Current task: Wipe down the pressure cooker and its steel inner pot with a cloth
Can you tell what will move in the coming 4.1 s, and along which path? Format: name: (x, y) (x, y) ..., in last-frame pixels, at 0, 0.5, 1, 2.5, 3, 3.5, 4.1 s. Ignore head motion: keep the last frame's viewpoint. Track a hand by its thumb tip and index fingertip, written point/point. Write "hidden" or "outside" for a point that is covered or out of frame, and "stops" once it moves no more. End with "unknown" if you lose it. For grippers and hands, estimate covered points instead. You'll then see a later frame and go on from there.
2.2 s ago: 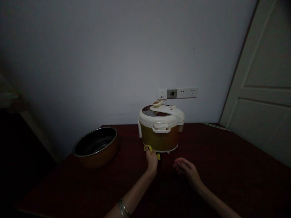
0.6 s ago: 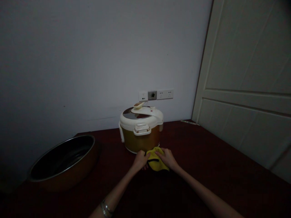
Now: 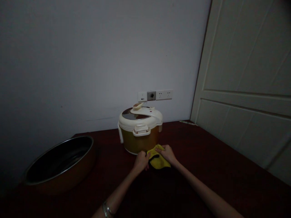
yellow and black cloth: (158, 158) (159, 157) (159, 158) hidden (143, 159) (153, 161) (171, 156)
right hand: (156, 150)/(157, 152) (157, 148)/(158, 151) (157, 148)/(158, 151) (149, 166)/(149, 170) (153, 162)/(152, 166) (165, 151)/(165, 151) (169, 149)/(167, 149)

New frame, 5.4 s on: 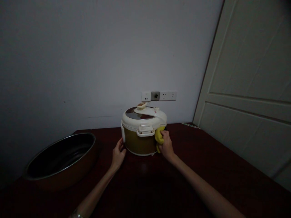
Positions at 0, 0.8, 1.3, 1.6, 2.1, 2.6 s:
yellow and black cloth: (160, 136) (155, 139) (141, 145) (133, 156) (124, 138) (123, 135)
left hand: (125, 149)/(123, 138) (125, 148)/(124, 138) (124, 148)/(123, 139) (123, 149)/(123, 139) (116, 150)/(121, 140) (116, 151)/(120, 141)
right hand: (160, 145)/(158, 136) (160, 148)/(152, 140) (144, 148)/(140, 145) (134, 170)/(131, 156) (128, 147)/(122, 140) (127, 143)/(121, 135)

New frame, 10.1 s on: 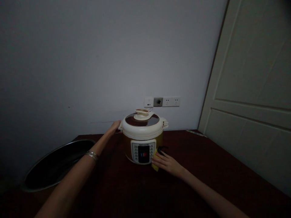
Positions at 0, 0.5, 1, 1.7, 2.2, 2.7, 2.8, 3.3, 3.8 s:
yellow and black cloth: (157, 159) (176, 174) stops
white pressure cooker lid: (142, 122) (142, 122) (143, 124) (143, 116) (147, 109) (156, 102) (160, 100) (176, 98) (182, 100)
right hand: (161, 165)/(152, 162) (162, 155)/(155, 148) (139, 114)/(139, 109) (144, 105)/(142, 99) (150, 99)/(150, 94) (163, 93)/(163, 92) (167, 93)/(167, 92) (183, 99)/(182, 98) (189, 105)/(191, 103)

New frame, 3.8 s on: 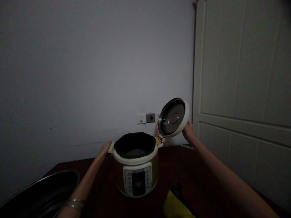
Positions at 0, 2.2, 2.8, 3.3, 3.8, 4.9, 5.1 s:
steel inner pot: (40, 197) (40, 197) (40, 197) outside outside outside outside
left hand: (113, 141)/(114, 146) (112, 172)/(116, 166) outside outside outside outside outside
right hand: (180, 122)/(181, 119) (162, 178)/(162, 165) outside/(82, 211) (64, 198)/(70, 190) (101, 216)/(104, 211) outside/(173, 204) outside/(174, 203)

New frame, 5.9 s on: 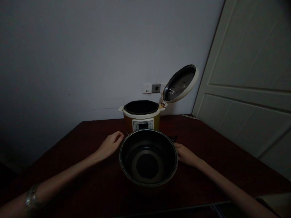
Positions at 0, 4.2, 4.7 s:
left hand: (124, 135)/(125, 139) (134, 133)/(134, 138) (133, 133)/(135, 132)

